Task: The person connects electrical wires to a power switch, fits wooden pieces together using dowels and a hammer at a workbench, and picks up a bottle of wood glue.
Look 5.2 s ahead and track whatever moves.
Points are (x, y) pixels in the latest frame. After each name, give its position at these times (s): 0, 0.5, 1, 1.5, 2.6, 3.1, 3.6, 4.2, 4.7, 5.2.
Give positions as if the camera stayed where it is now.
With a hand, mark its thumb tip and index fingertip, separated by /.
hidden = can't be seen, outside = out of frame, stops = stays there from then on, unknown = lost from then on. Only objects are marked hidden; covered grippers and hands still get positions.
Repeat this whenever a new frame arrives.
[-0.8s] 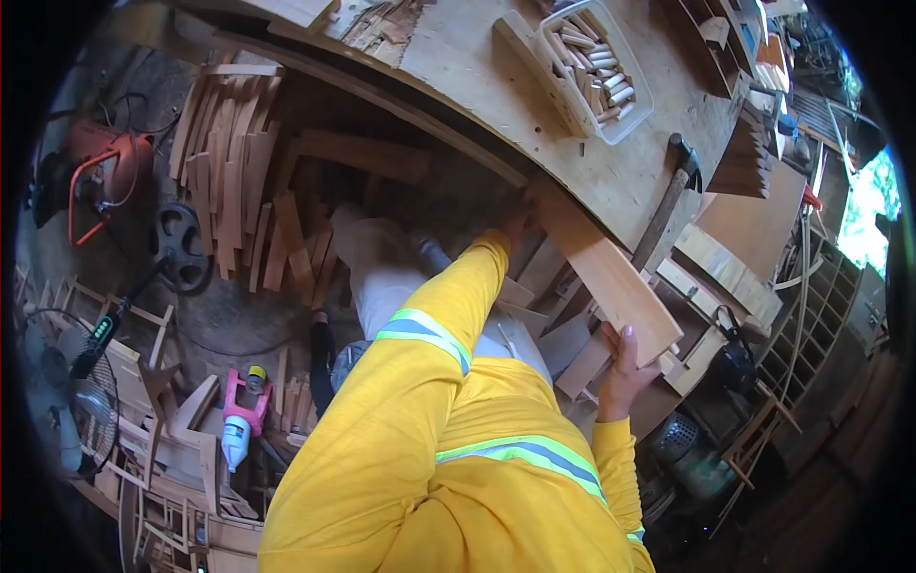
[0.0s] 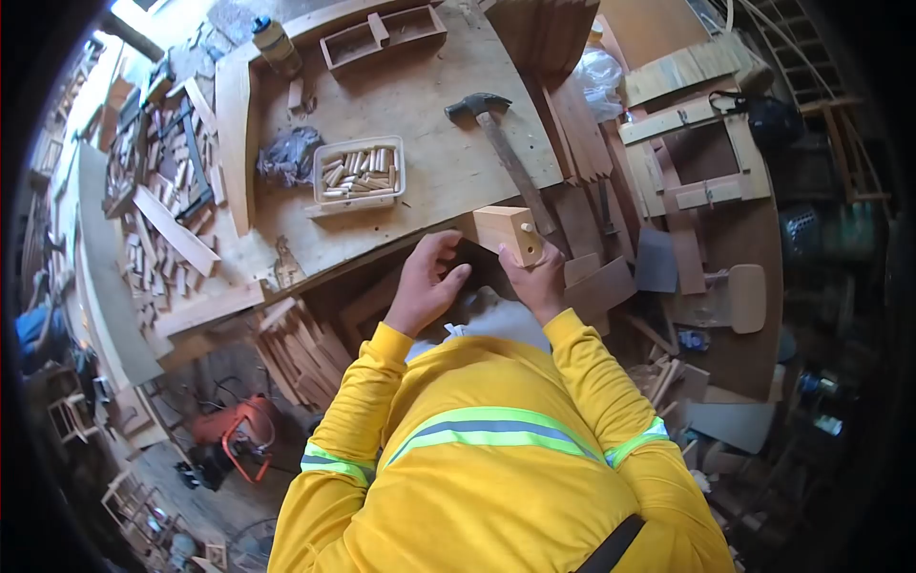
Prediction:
wooden plank with dowel end: (505, 232) (522, 245) (510, 227) (514, 230) (519, 236) (513, 233) (507, 230) (476, 227) (501, 237) (503, 253)
wood glue bottle with blue cap: (276, 49) (276, 49) (276, 49) (276, 49) (276, 49) (276, 49) (276, 49) (300, 44) outside (691, 373)
left hand: (467, 270)/(457, 237) (531, 249)/(535, 221) (477, 203)/(479, 190) (496, 250)/(497, 201) (499, 240)/(484, 202) (500, 235)/(501, 223) (506, 246)/(499, 208) (523, 262)/(507, 209) (488, 219)/(500, 225) (492, 228)/(496, 229)
right hand: (503, 247)/(512, 234) (510, 251)/(517, 229) (506, 246)/(516, 216) (503, 246)/(513, 218) (504, 248)/(529, 231) (515, 249)/(517, 244) (381, 83)/(399, 49) (291, 47)/(302, 16) outside (697, 372)/(693, 350)

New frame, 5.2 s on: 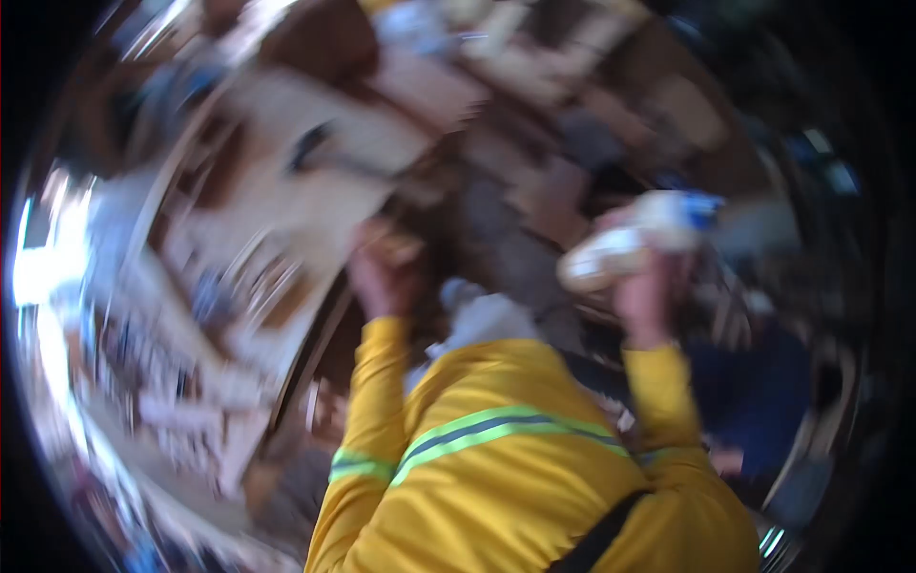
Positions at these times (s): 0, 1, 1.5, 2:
wooden plank with dowel end: (396, 251) (360, 243) (374, 238) (387, 234)
wood glue bottle with blue cap: (637, 241) (612, 210) (660, 135) (580, 99)
left hand: (372, 240)/(376, 237) (363, 265)/(343, 247) (390, 252)/(378, 238) (407, 246)/(388, 221)
right hand: (633, 241)/(619, 219) (644, 249)/(626, 209) (700, 162)/(672, 118) (627, 120)/(587, 76)

